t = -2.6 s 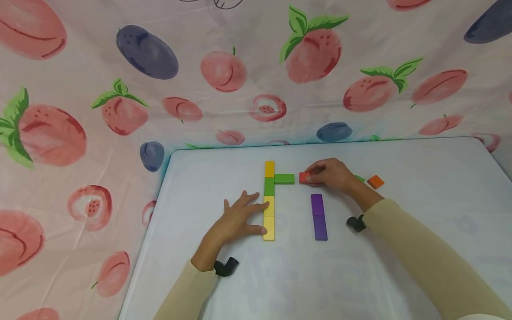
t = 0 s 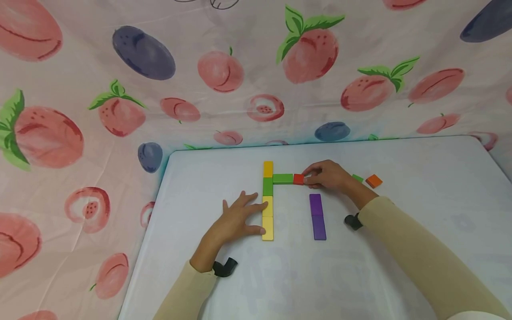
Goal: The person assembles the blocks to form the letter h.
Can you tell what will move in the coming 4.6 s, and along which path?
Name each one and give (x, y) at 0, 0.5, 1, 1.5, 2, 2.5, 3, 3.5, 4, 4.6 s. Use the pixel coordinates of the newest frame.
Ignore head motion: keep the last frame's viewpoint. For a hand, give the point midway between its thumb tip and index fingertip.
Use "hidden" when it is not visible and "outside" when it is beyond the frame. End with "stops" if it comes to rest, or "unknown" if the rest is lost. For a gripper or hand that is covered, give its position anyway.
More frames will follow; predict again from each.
right hand: (304, 179) (305, 179) (305, 179) (304, 179) (306, 176) (316, 166) (340, 161) (352, 171) (357, 179) (357, 181)

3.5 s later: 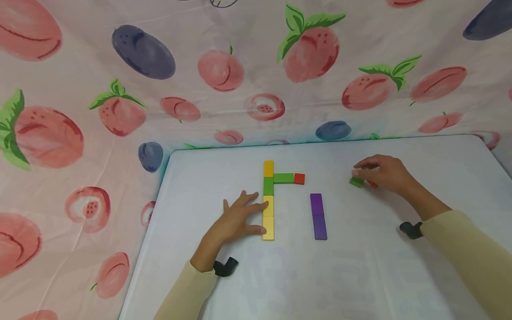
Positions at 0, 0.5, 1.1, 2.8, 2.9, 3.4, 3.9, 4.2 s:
small green square block: (357, 180) (356, 180) (356, 180) (330, 177) (329, 177) (319, 178) (313, 180) (311, 181)
right hand: (353, 170) (358, 178) (358, 180) (331, 175) (329, 175) (319, 175) (313, 177) (313, 178)

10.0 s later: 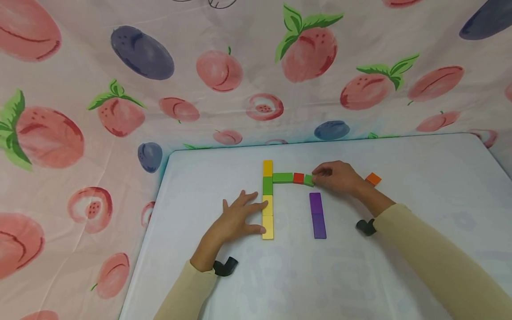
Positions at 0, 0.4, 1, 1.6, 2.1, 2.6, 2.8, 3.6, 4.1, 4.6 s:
small orange square block: (373, 180) (373, 180) (373, 180) (373, 180) (372, 179) (372, 178) (370, 179) (347, 181) (329, 183) (317, 185)
right hand: (315, 177) (326, 171) (356, 168) (369, 173) (372, 175) (369, 176) (367, 177) (348, 178) (331, 181) (319, 182)

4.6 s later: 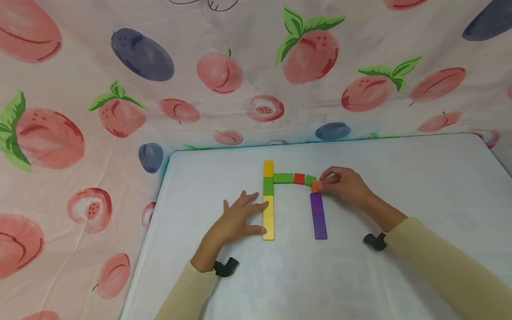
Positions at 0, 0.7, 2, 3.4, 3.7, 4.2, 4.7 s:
right hand: (319, 184) (318, 187) (318, 197) (319, 196) (320, 196) (321, 195) (320, 204)

